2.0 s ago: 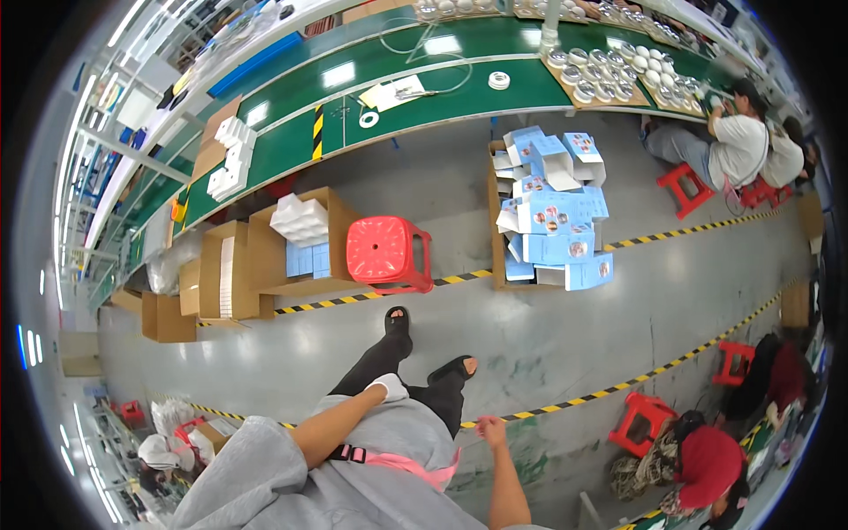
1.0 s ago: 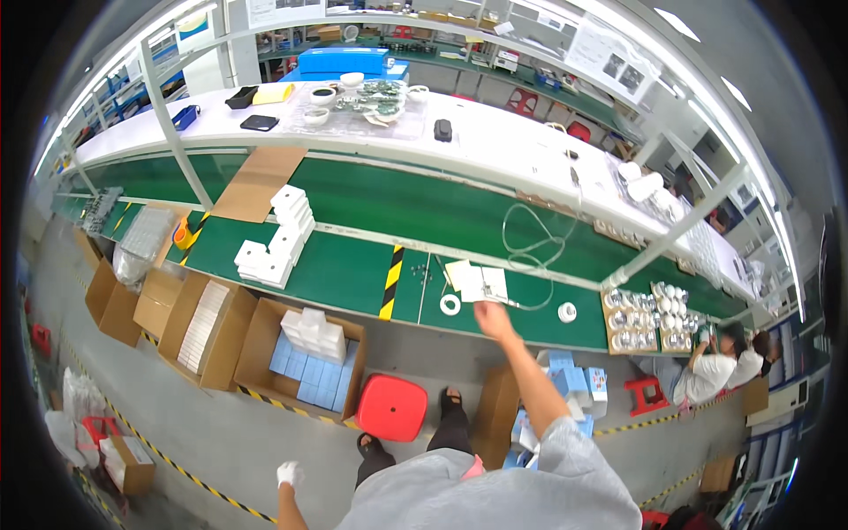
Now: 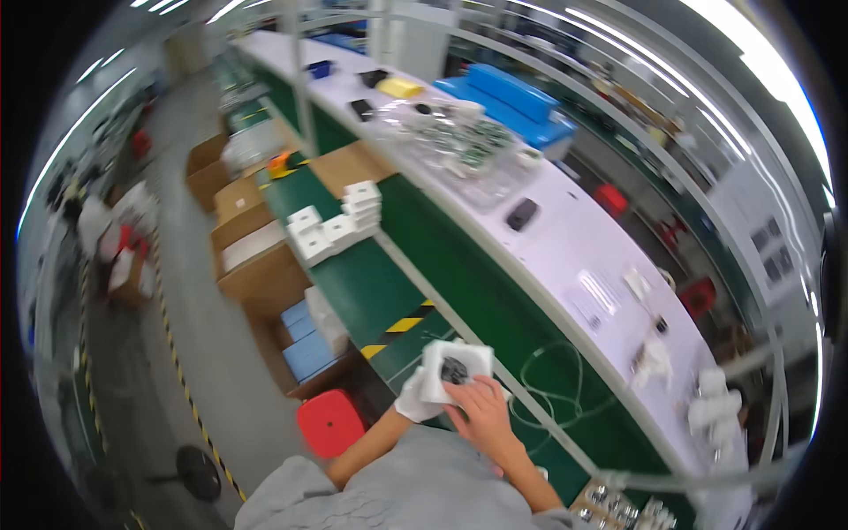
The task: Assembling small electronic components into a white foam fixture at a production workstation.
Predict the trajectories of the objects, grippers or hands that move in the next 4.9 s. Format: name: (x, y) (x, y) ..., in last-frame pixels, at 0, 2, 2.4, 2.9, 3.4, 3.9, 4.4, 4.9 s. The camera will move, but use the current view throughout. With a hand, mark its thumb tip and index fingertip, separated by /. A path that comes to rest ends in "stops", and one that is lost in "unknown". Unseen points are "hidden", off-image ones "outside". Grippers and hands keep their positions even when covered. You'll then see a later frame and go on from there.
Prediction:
white foam block with round cavity: (456, 371) (492, 420) (495, 420) (479, 412) (389, 408) (413, 416) (428, 387) (436, 380)
handful of small black components: (454, 370) hidden hidden hidden (476, 431) (460, 425) (456, 399) (455, 400)
left hand: (420, 367)/(454, 351) (501, 441)/(498, 395) (501, 443)/(507, 398) (481, 433)/(467, 382) (359, 396)/(389, 370) (389, 387)/(419, 384) (421, 348)/(446, 366) (436, 341)/(456, 365)
right hand: (449, 405)/(446, 384) (457, 450)/(461, 429) (459, 454)/(459, 434) (473, 413)/(458, 401) (476, 413)/(459, 412) (452, 414)/(436, 418) (443, 385)/(439, 367) (441, 386)/(428, 385)

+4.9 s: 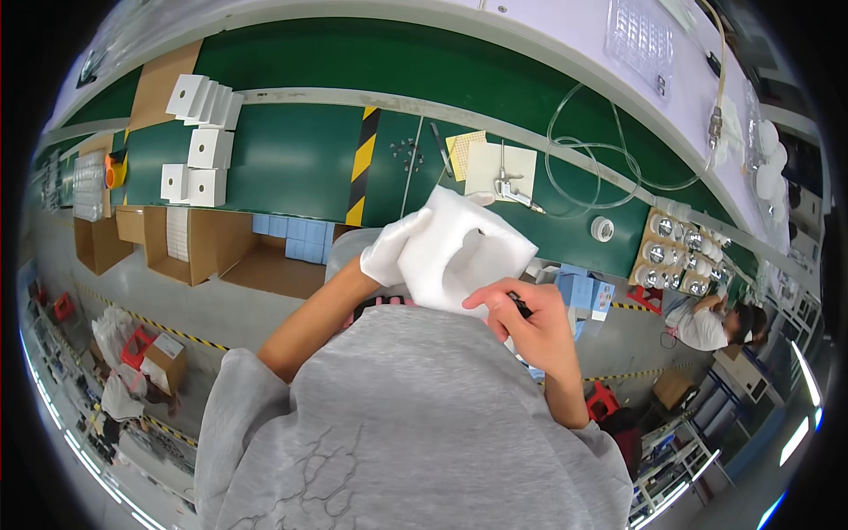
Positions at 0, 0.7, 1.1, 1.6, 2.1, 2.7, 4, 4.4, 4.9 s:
white foam block with round cavity: (464, 252) (434, 252) (431, 241) (437, 242) (437, 239) (436, 240) (436, 247) stops
handful of small black components: (519, 305) (482, 291) (477, 284) (479, 281) (484, 286) (483, 286) (479, 293) (474, 295) (471, 295)
left hand: (428, 209)/(471, 204) (406, 214)/(458, 212) (394, 200)/(449, 194) (402, 201)/(451, 195) (397, 200)/(449, 194) (393, 198)/(449, 196) (394, 203)/(448, 199) stops
right hand: (489, 296)/(469, 300) (449, 289)/(440, 309) (453, 289)/(433, 295) (453, 283)/(451, 308) (458, 285)/(447, 302) (456, 287)/(442, 299) (460, 300)/(433, 289) (458, 300)/(429, 293) (461, 301)/(438, 257)

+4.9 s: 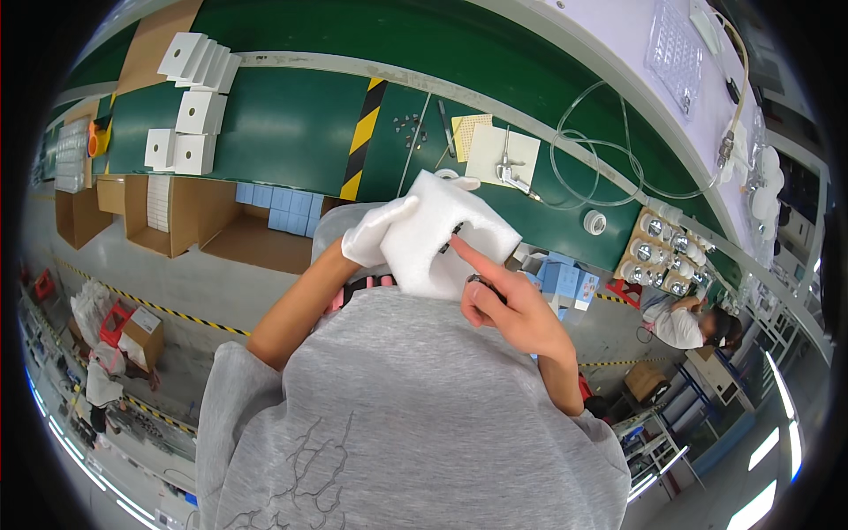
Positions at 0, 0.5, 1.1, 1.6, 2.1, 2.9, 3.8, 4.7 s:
handful of small black components: (484, 285) (494, 289) (494, 290) (493, 287) (500, 285) (498, 285) (501, 287) (491, 278)
left hand: (411, 190)/(461, 188) (409, 187)/(458, 186) (415, 190)/(463, 183) (415, 194)/(460, 186) (415, 188)/(460, 193) (419, 191)/(465, 194) (417, 191)/(462, 196) (431, 206)/(479, 202)
right hand: (473, 290)/(451, 243) (477, 288)/(460, 293) (468, 289)/(453, 271) (474, 287)/(452, 266) (482, 289)/(459, 277) (477, 283)/(459, 242) (477, 283)/(455, 250) (470, 280)/(455, 251)

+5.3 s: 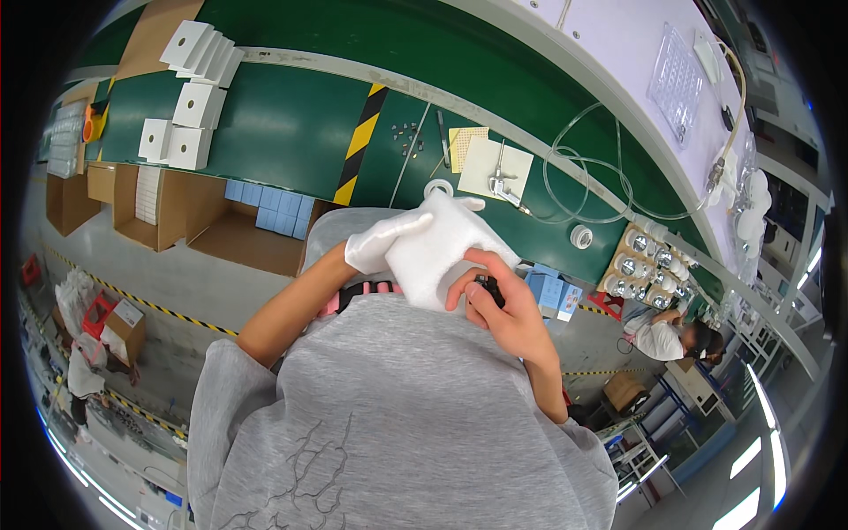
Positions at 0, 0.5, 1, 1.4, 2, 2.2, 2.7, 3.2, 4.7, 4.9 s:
right hand: (470, 289)/(457, 257) (466, 285)/(454, 263) (467, 297)/(453, 259) (468, 281)/(451, 271) (472, 273)/(451, 267) (478, 278)/(458, 257) (468, 279)/(452, 278) (477, 274)/(457, 250) (470, 270)/(449, 277) (466, 275)/(446, 279)

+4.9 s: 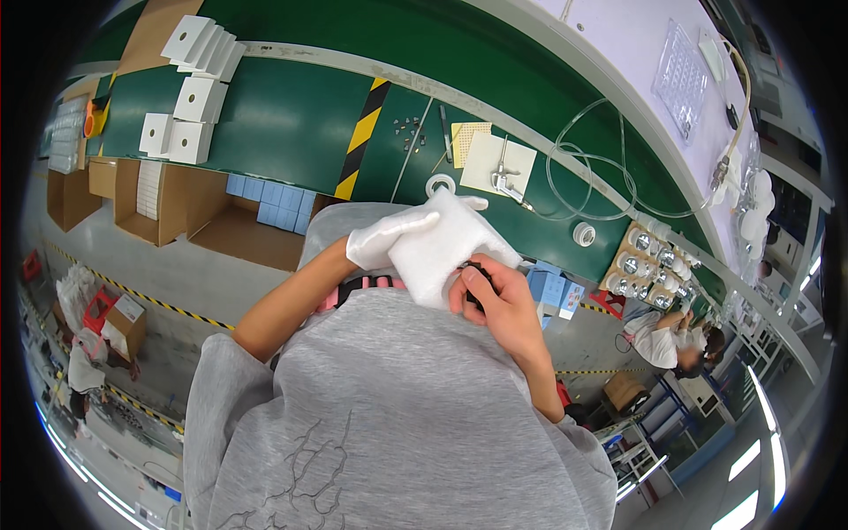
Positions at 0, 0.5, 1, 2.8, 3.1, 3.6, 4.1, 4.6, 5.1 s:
handful of small black components: (476, 280) (475, 279) (479, 278) (472, 283) (470, 286) (475, 284) (470, 298) (492, 294) (477, 290)
right hand: (467, 270)/(447, 274) (466, 265)/(452, 290) (461, 271)/(449, 285) (463, 282)/(450, 266) (463, 276)/(449, 281) (465, 283)/(459, 249) (467, 280)/(456, 250) (499, 264)/(479, 269) (478, 272)/(461, 262)

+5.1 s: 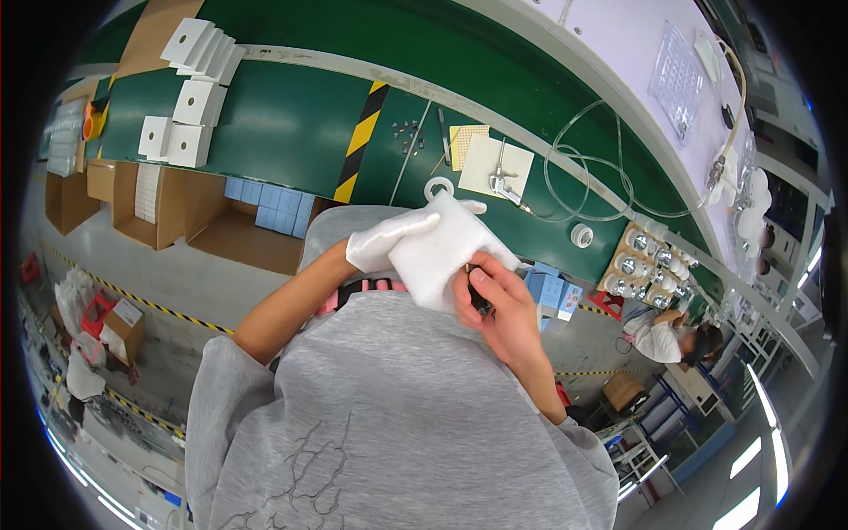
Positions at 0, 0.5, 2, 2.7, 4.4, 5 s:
white foam block with round cavity: (450, 252) (451, 251) (451, 252) (451, 251) (473, 278) (517, 289)
handful of small black components: (477, 291) (473, 276) (484, 296) (472, 281) (490, 309) (545, 321)
left hand: (441, 215)/(481, 211) (441, 213)/(478, 215) (441, 214)/(481, 215) (443, 214)/(482, 212) (463, 243)/(491, 235) (510, 270)/(530, 250)
right hand: (478, 273)/(461, 264) (466, 276)/(451, 254) (490, 266)/(456, 278) (463, 282)/(448, 293) (474, 306)/(458, 290) (530, 318)/(521, 288)

